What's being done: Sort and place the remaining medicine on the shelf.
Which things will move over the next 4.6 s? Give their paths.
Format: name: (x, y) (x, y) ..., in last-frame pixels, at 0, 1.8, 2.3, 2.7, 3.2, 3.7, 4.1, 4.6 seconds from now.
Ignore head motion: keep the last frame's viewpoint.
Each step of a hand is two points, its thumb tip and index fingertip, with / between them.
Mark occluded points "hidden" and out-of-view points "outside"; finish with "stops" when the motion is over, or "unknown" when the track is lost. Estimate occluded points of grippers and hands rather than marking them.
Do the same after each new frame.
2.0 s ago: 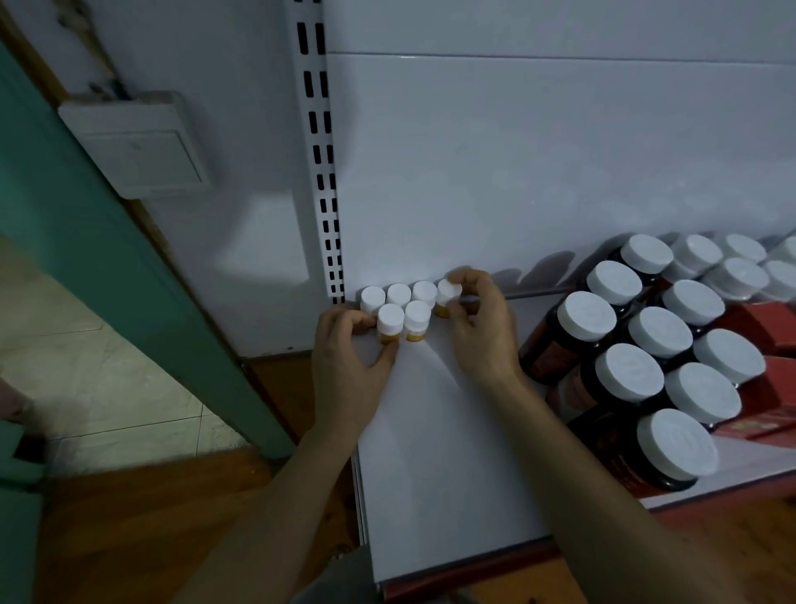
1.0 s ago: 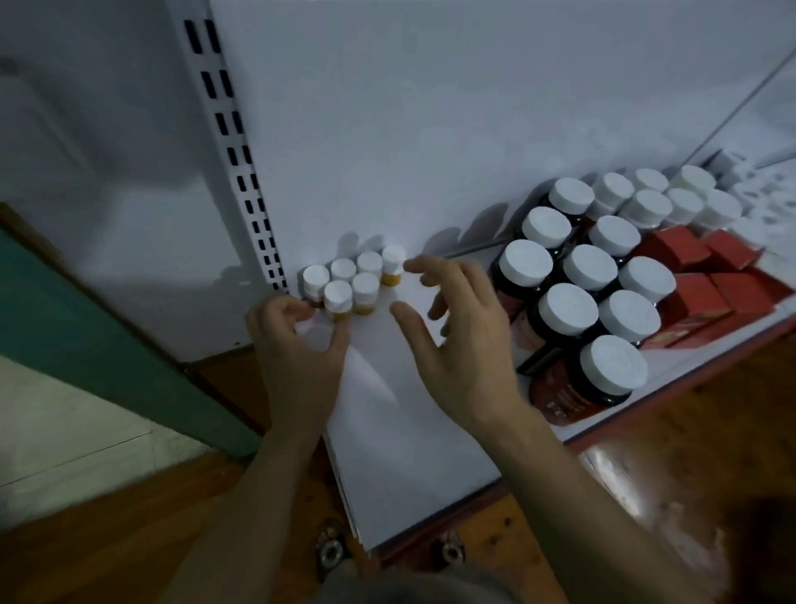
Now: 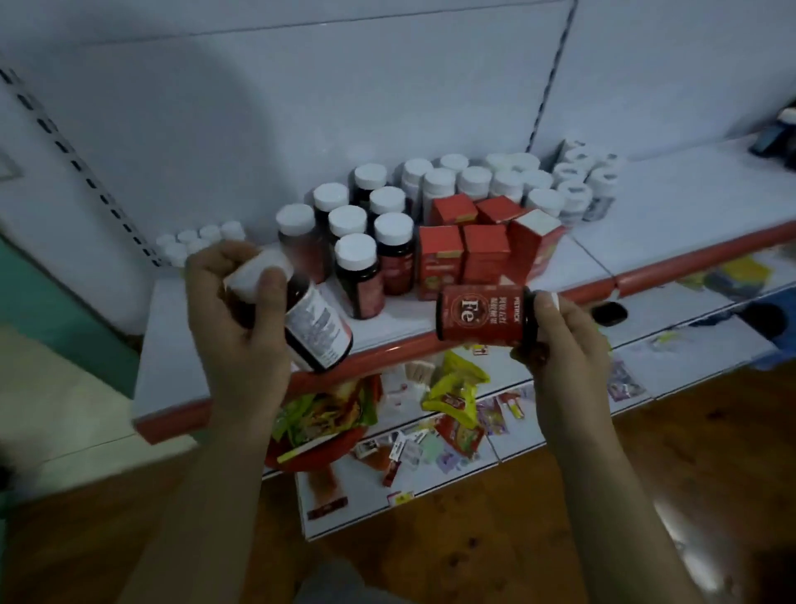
large dark bottle with pink and white label: (296, 314) outside outside outside outside outside outside hidden
large dark bottle with red label: (493, 315) outside outside outside outside outside outside hidden
left hand: (270, 270)/(254, 259) outside outside outside outside outside outside outside
right hand: (544, 295)/(524, 303) outside outside outside outside outside outside outside

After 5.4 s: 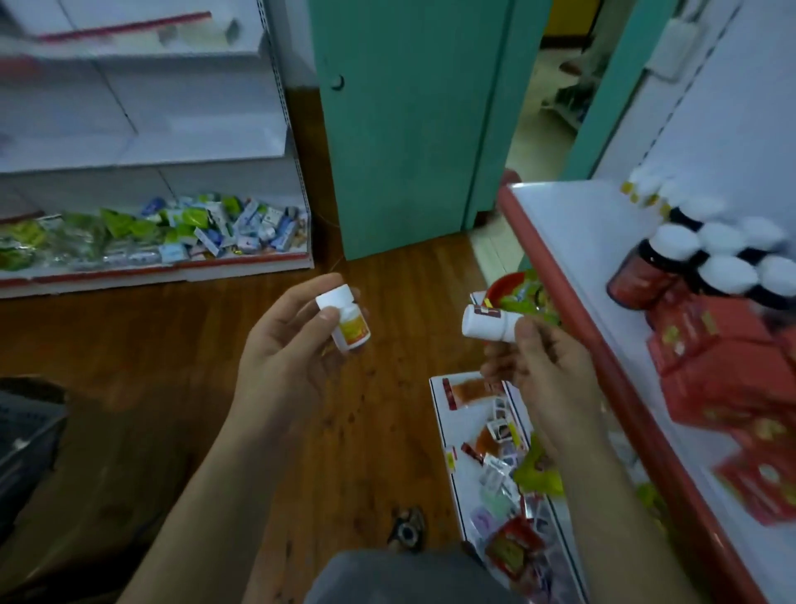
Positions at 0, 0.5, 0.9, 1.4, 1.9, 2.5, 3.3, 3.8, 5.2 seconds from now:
small white bottle with yellow label: (345, 318) (491, 160) (598, 147) (592, 177) (595, 167) (680, 148) (673, 185) (676, 189) (666, 149)
small white bottle with maroon label: (491, 324) (555, 222) (612, 201) (654, 214) (651, 190) stops
large dark bottle with red label: hidden (665, 292) (665, 292) (665, 292) (665, 292) (665, 292) (665, 292) (665, 292) (638, 251)
large dark bottle with red label: (652, 266) (652, 266) (652, 266) (652, 266) (652, 266) (652, 266) (652, 266) (652, 266) outside
left hand: (339, 305)/(342, 279) (497, 140)/(505, 128) (598, 139)/(614, 127) (591, 172)/(609, 159) (597, 160)/(614, 153) (626, 151)/(634, 142) (631, 186)/(646, 160) (629, 185)/(644, 160) (630, 256)/(653, 216)
right hand: (517, 312)/(497, 312) (571, 214)/(571, 199) (622, 184)/(631, 175) (651, 193)/(669, 182) (639, 168)/(647, 162) (695, 153)/(708, 149) (690, 196)/(689, 193) (688, 204)/(695, 199) outside

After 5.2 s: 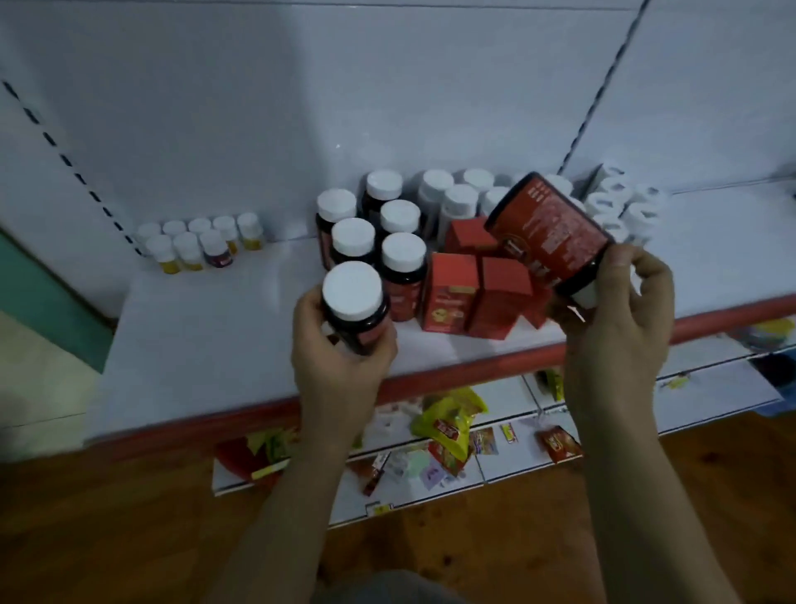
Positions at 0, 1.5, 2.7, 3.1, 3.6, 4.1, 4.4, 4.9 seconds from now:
large dark bottle with red label: (356, 308) outside outside outside outside outside outside outside
large dark bottle with red label: (556, 238) outside outside outside outside stops
left hand: (392, 326)/(344, 283) outside outside outside outside outside outside outside
right hand: (625, 249)/(613, 254) outside outside outside outside outside outside outside

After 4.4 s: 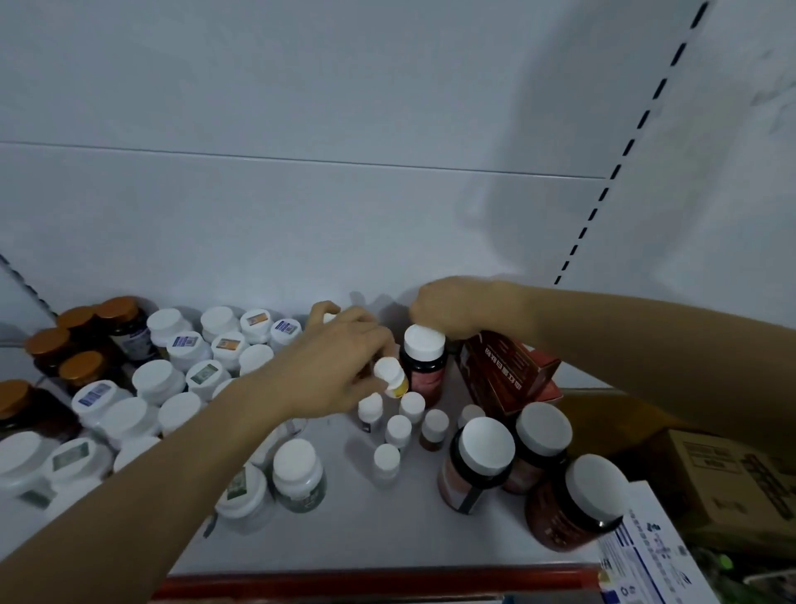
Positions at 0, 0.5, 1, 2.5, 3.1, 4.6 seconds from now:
small white bottle with yellow label: (392, 377) (237, 349) hidden hidden outside outside
small white bottle with yellow label: hidden (403, 275) outside outside outside outside
left hand: (385, 378)/(385, 363) (266, 329)/(274, 299) outside unknown
right hand: (442, 323)/(446, 327) (426, 278)/(404, 259) outside outside outside outside

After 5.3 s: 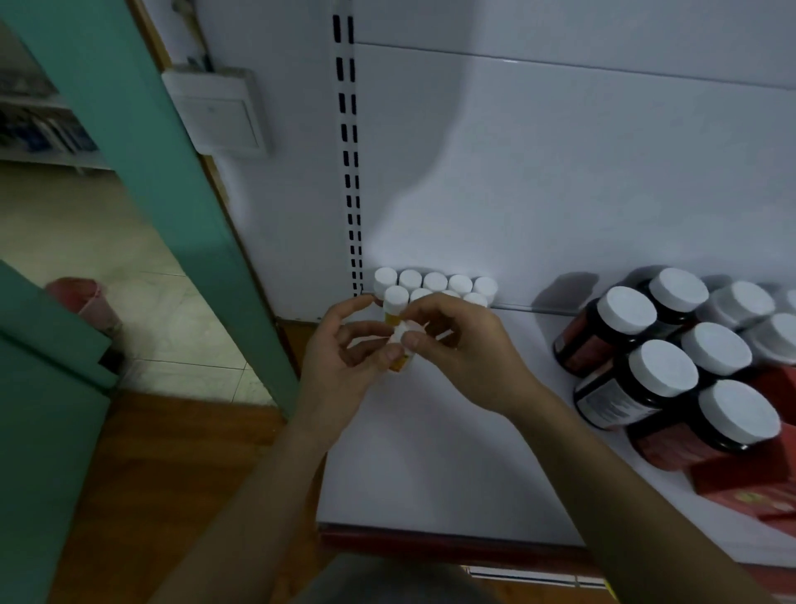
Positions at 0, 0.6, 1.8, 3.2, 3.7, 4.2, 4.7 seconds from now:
small white bottle with yellow label: (403, 345) (402, 334) (446, 340) hidden hidden hidden hidden
large dark bottle with red label: (602, 330) (602, 330) (592, 314) outside outside outside outside
large dark bottle with pink and white label: (634, 385) (634, 385) (705, 377) outside outside outside outside
left hand: (397, 343)/(373, 300) (379, 351)/(378, 343) (609, 341)/(601, 279) outside outside outside outside
right hand: (406, 334)/(405, 318) (404, 351)/(409, 325) (748, 378)/(785, 328) unknown

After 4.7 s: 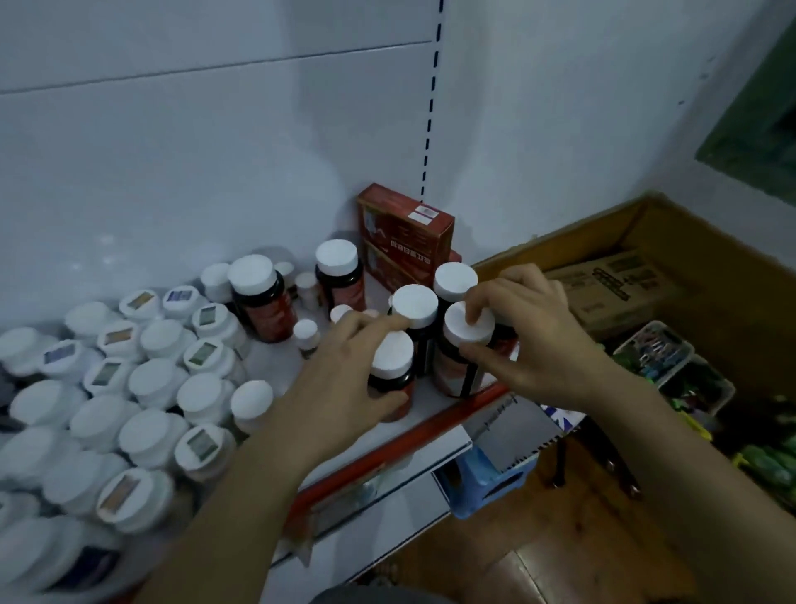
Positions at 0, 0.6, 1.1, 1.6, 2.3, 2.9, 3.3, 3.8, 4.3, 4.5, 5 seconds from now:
small white bottle with maroon label: (307, 338) (308, 338) (299, 328) (229, 290) outside hidden hidden hidden hidden hidden hidden
small white bottle with green label: hidden hidden hidden (377, 224) outside hidden hidden hidden hidden hidden hidden
left hand: (407, 394)/(411, 318) (312, 321)/(328, 295) (291, 325)/(307, 311) (223, 280)/(231, 270) outside unknown
right hand: (464, 352)/(469, 323) (449, 347)/(456, 311) (377, 305)/(402, 294) (382, 204)/(382, 207) outside unknown

